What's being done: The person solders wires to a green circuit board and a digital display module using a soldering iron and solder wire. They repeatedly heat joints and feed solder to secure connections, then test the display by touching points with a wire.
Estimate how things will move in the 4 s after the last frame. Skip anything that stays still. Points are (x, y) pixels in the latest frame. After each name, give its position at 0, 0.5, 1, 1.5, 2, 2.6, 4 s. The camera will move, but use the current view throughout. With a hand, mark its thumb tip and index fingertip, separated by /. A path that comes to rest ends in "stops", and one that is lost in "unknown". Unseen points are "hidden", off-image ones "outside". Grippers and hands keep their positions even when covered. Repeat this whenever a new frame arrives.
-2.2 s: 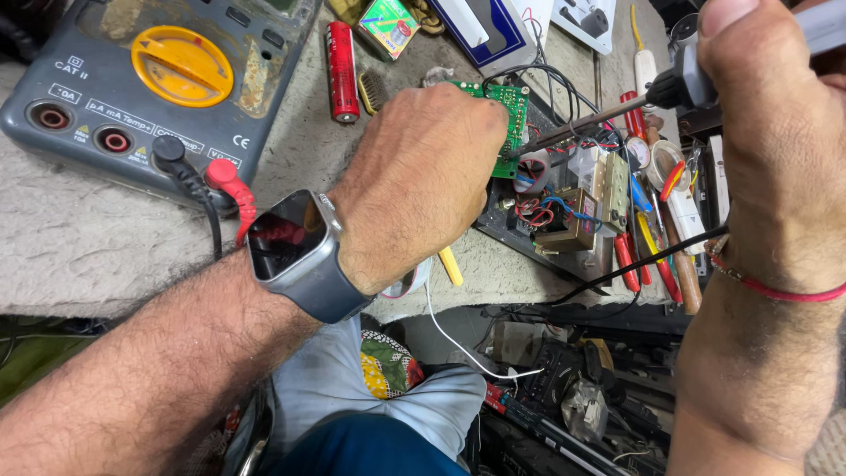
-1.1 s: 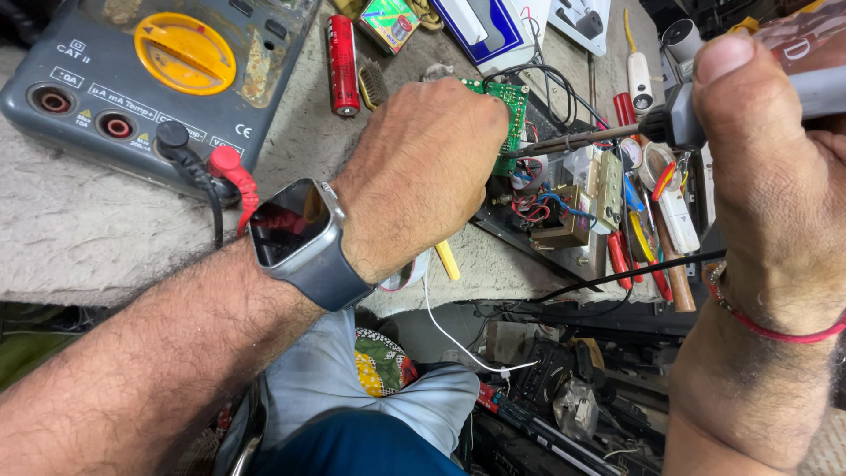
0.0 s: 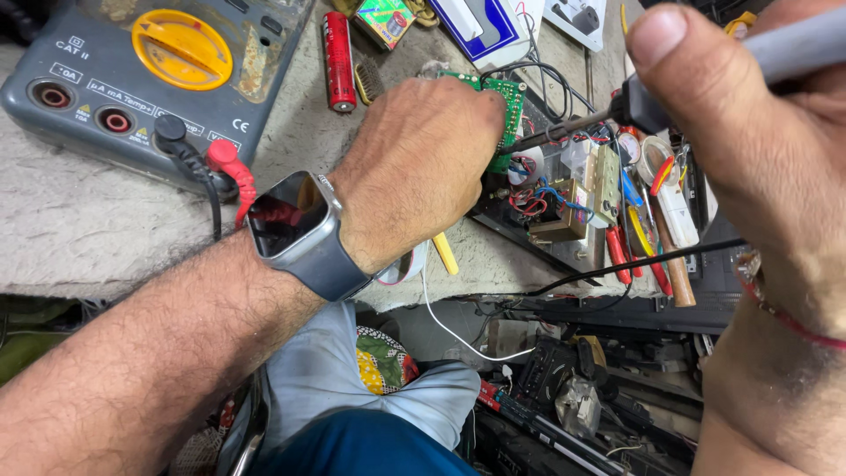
grey soldering iron: (641, 106) (641, 169) (658, 179) outside (786, 238) (723, 246) (682, 338)
green circuit board: (505, 116) (506, 113) (506, 112) (505, 128) (506, 124) (511, 142) (510, 137)
left hand: (459, 152)/(463, 136) (472, 151)/(467, 140) (457, 152)/(457, 135) (464, 133)/(478, 110) (478, 125)/(476, 127) (485, 147)/(473, 150) (474, 142)/(467, 141)
right hand: (660, 52)/(662, 100) (666, 127)/(672, 222) (713, 192)/(701, 240) outside/(841, 305) outside/(815, 255) (791, 308)/(751, 252) (719, 396)/(728, 363)

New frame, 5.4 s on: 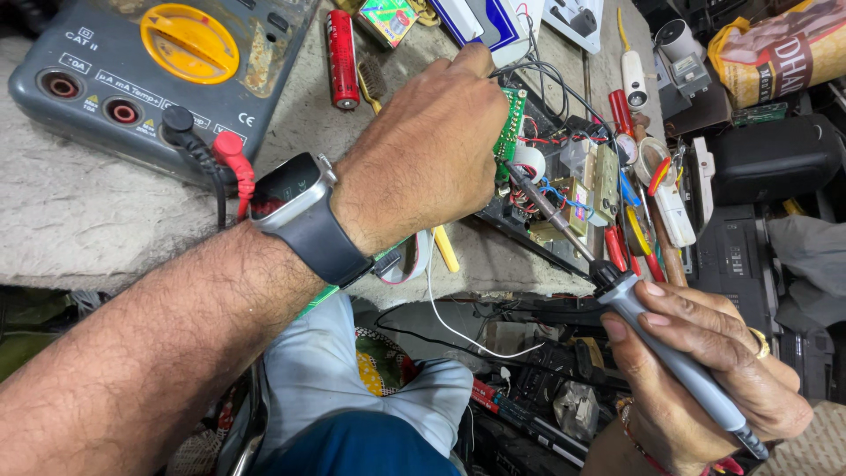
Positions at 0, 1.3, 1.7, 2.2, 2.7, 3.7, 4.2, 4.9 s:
grey soldering iron: (615, 284) (584, 287) (577, 281) (576, 278) (570, 281) (754, 376) (766, 402) (719, 358)
green circuit board: (509, 126) (505, 127) (502, 128) (500, 134) (496, 131) (513, 131) (519, 141) (465, 125)
thin white wire: (431, 294) (439, 294) (441, 295) (443, 294) (442, 290) (429, 290) (419, 291) (127, 298)
left hand: (467, 151)/(463, 138) (470, 153)/(473, 140) (472, 150)/(475, 135) (470, 158)/(473, 134) (465, 152)/(472, 134) (470, 143)/(462, 138) (468, 144)/(463, 142) (390, 106)/(364, 102)
right hand: (611, 308)/(650, 314) (619, 308)/(649, 322) (622, 309)/(658, 312) (616, 332)/(661, 314) (601, 321)/(646, 307) (738, 406)/(764, 404) (755, 428)/(764, 425) (625, 323)/(620, 320)

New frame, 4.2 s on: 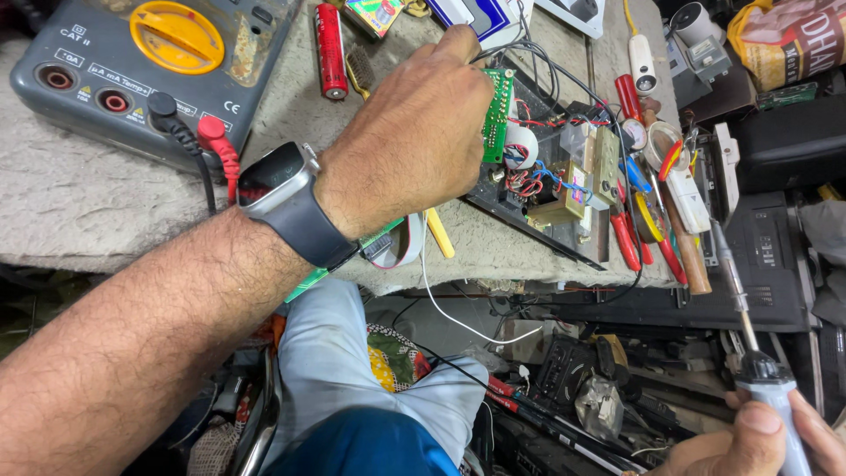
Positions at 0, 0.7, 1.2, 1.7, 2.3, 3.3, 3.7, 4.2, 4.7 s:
grey soldering iron: (763, 377) (718, 338) (706, 348) (643, 382) stops
green circuit board: (496, 114) (445, 102) (418, 97) (448, 152) stops
green digital display module: (317, 275) (317, 275) (317, 275) (317, 275) (289, 267) (288, 284) (294, 274) stops
thin white wire: (427, 286) (142, 291) (255, 221) (401, 217) (395, 224) (377, 118) stops
left hand: (457, 126)/(452, 125) (378, 91)/(353, 89) (401, 85)/(364, 82) unknown
right hand: (778, 422)/(789, 420) (642, 317)/(638, 314) (651, 321)/(644, 317) (614, 342)/(595, 338) (467, 350)/(476, 336) (373, 279)/(382, 275) (360, 271)/(376, 274) (357, 270)/(374, 272) (358, 268)/(371, 268)

